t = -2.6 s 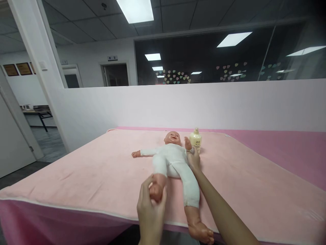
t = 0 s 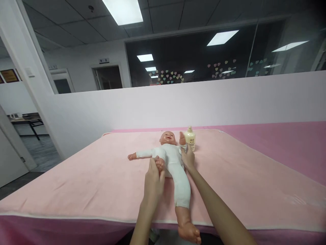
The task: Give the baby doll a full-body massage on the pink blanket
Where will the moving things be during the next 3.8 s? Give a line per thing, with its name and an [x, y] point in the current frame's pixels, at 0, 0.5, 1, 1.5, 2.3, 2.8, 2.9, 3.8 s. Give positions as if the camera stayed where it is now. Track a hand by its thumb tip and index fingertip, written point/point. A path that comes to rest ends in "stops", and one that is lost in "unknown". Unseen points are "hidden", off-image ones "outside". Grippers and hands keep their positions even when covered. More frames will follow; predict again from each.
left hand: [162, 169]/[160, 164] [155, 157]/[151, 156] [159, 182]/[156, 171] [155, 194]/[150, 185] [155, 166]/[153, 162] [161, 179]/[160, 176] [157, 168]/[156, 167] [156, 158]/[154, 157]
right hand: [183, 148]/[184, 143] [179, 153]/[175, 146] [183, 150]/[183, 146] [188, 148]/[188, 148] [183, 148]/[184, 145] [190, 146]/[191, 144] [182, 149]/[183, 143] [178, 153]/[174, 146]

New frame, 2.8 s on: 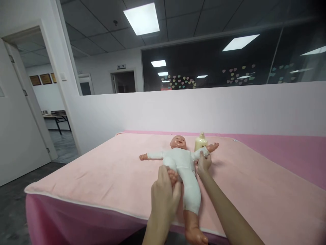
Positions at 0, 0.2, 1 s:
left hand: [174, 179]/[174, 175] [170, 168]/[169, 167] [169, 159]/[167, 158]
right hand: [202, 152]/[203, 149] [193, 153]/[194, 147] [189, 157]/[185, 149]

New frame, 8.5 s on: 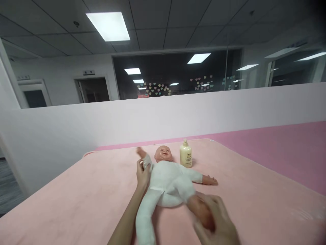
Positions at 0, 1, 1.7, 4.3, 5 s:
left hand: [149, 165]/[145, 161] [151, 176]/[158, 164] [146, 170]/[145, 159] [149, 166]/[147, 160] [157, 171]/[155, 161]

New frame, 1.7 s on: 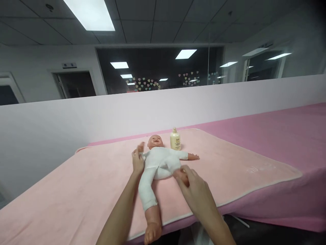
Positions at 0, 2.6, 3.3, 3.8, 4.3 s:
left hand: [141, 155]/[139, 147] [143, 151]/[141, 147] [150, 155]/[148, 147] [149, 155]/[146, 148] [139, 152]/[135, 150]
right hand: [179, 177]/[177, 174] [171, 182]/[172, 173] [167, 169]/[167, 163] [174, 172]/[174, 169] [181, 198]/[179, 192]

